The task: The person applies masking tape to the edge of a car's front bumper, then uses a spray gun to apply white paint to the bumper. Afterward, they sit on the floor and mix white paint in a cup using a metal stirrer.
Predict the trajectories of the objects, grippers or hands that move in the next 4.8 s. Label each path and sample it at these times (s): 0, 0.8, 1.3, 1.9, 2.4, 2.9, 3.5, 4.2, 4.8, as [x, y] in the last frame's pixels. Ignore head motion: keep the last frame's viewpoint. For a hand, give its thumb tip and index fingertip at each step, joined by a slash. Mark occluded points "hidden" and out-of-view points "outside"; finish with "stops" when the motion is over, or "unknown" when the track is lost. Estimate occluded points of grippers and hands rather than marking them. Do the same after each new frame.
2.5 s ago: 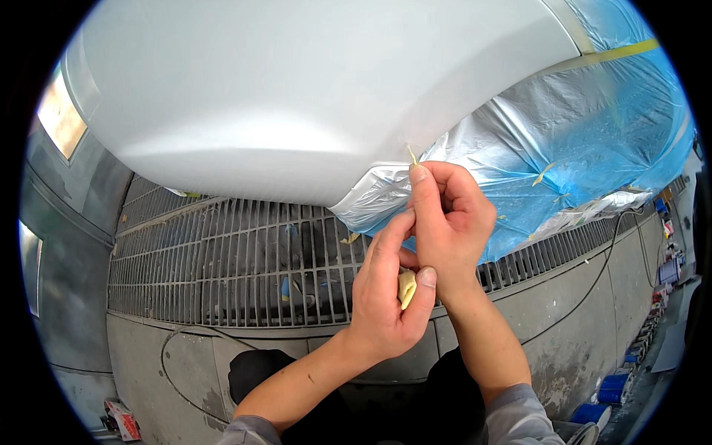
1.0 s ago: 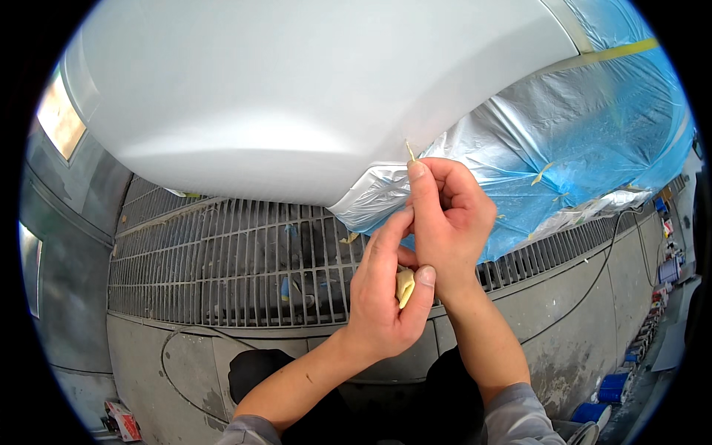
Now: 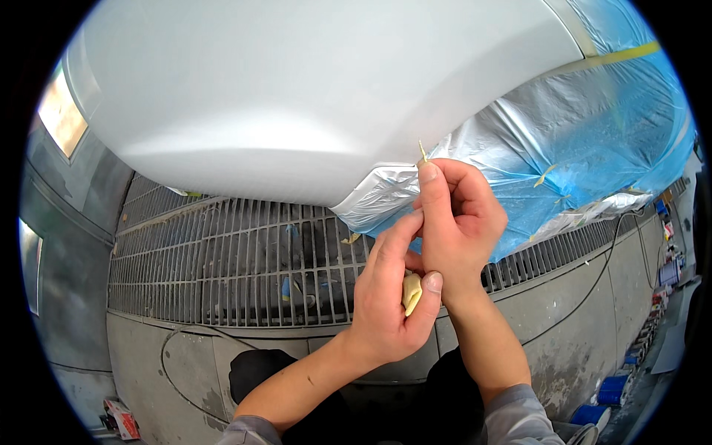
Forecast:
thin pointed touch-up stick: [423, 151] [416, 159] [416, 161] [411, 170] [438, 203] [591, 360] [415, 373] [414, 346] [372, 323]
folded yellow masking tape wad: [412, 293] [408, 292] [408, 292] [404, 295] [389, 284] [522, 418] [380, 376] [381, 364] [343, 342]
left hand: [433, 276]/[419, 220] [423, 275]/[407, 217] [429, 277]/[411, 222] [421, 279]/[404, 224] [425, 279]/[422, 246] [570, 385]/[562, 389] [423, 369]/[420, 370] [413, 348]/[410, 353] [374, 323]/[374, 326]
right hand: [424, 169]/[423, 172] [419, 174]/[416, 182] [417, 177]/[416, 186] [412, 185]/[414, 189] [443, 216]/[434, 218] [590, 377]/[576, 364] outside outside outside/[537, 382]

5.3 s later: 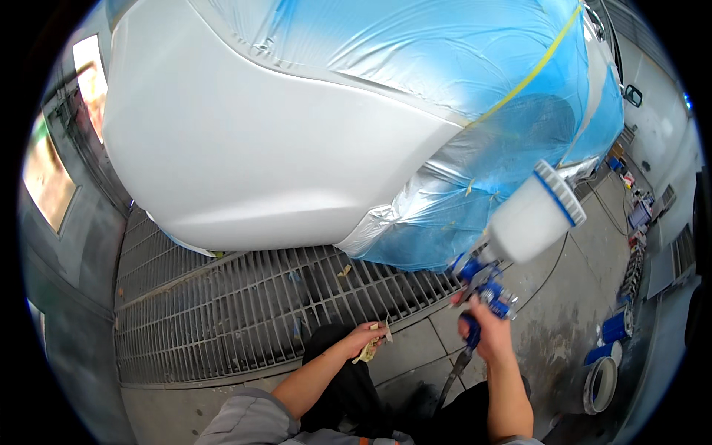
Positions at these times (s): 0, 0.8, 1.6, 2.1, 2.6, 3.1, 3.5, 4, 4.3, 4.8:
thin pointed touch-up stick: [387, 329] [394, 341] [397, 344] [396, 344] [402, 345] hidden hidden hidden hidden hidden
folded yellow masking tape wad: [369, 347] [372, 355] [371, 356] [371, 355] [378, 362] hidden hidden hidden hidden hidden
blue spray gun with white cup: [483, 274] [476, 266] [466, 261] [511, 246] [451, 309] [319, 350] [334, 369] stops
left hand: [388, 330]/[388, 331] [397, 343]/[395, 345] [398, 345]/[396, 346] [398, 344]/[396, 346] [403, 344]/[400, 344] [379, 360]/[379, 360] [391, 375]/[394, 373] [392, 372]/[395, 370] [391, 372]/[393, 370] [385, 371]/[385, 370]
right hand: [474, 301]/[468, 292] [461, 288]/[458, 293] [446, 286]/[442, 288] [500, 259]/[499, 257] [432, 327]/[431, 309] [342, 370]/[332, 349] [359, 382]/[348, 364] stops

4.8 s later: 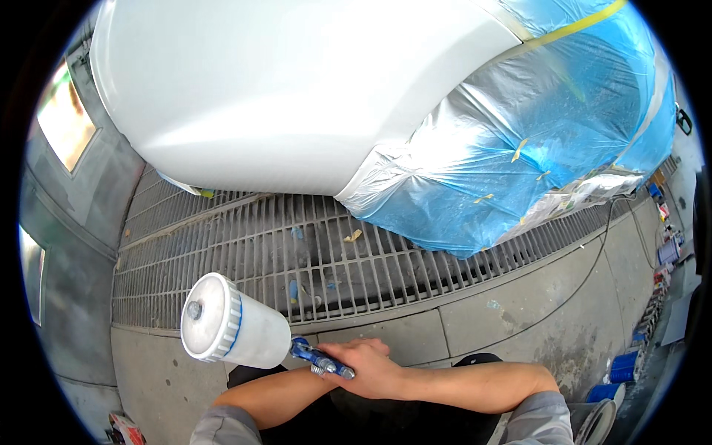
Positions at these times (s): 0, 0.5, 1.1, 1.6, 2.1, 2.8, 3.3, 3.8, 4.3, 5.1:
thin pointed touch-up stick: hidden [387, 368] [385, 374] [379, 378] [379, 379] [376, 377] [370, 369] [351, 379] [324, 386] [327, 388]
folded yellow masking tape wad: hidden [342, 349] [340, 353] [331, 356] [331, 357] [329, 354] [322, 352] hidden hidden hidden
blue spray gun with white cup: [300, 347] [425, 299] [491, 273] [512, 266] [542, 250] [550, 214] [392, 320] [531, 228] [501, 223] [562, 188]
left hand: [376, 361]/[377, 360] [375, 365]/[378, 363] [370, 371]/[373, 369] [361, 372]/[364, 372] [363, 375]/[365, 374] [361, 373]/[363, 372] [356, 369]/[356, 366] [343, 380]/[336, 375] [320, 392]/[315, 386] [324, 392]/[317, 387]
right hand: [326, 373]/[319, 345] [417, 324]/[419, 300] [477, 298]/[480, 287] [485, 293]/[485, 289] [512, 278]/[511, 268] [528, 245]/[526, 234] [386, 335]/[388, 306] [513, 252]/[505, 245] [497, 247]/[485, 240] [554, 214]/[541, 212]

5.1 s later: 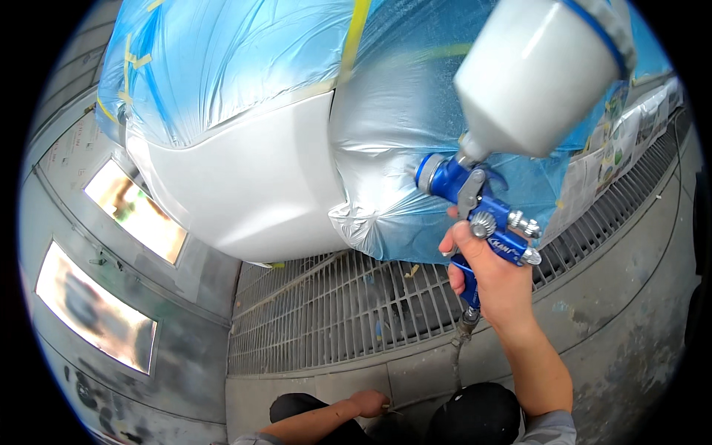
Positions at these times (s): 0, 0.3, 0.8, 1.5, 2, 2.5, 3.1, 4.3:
thin pointed touch-up stick: [392, 409] [391, 406] [394, 410] [410, 405] [434, 388] [457, 369] stops
folded yellow masking tape wad: hidden hidden hidden [366, 392] [404, 383] [441, 371] stops
blue spray gun with white cup: [468, 187] [472, 165] [462, 200] [453, 274] [343, 362] [334, 370] stops
left hand: [387, 413]/[384, 409] [387, 411]/[385, 407] [388, 414]/[390, 408] [396, 406]/[399, 404] [436, 387]/[441, 382] [447, 379]/[446, 374] [439, 378]/[439, 373] [441, 379]/[439, 373]
right hand: [456, 224]/[451, 225] [451, 215]/[450, 222] [453, 235]/[450, 227] [440, 305]/[440, 296] [351, 382]/[351, 354] [346, 390]/[343, 368] stops

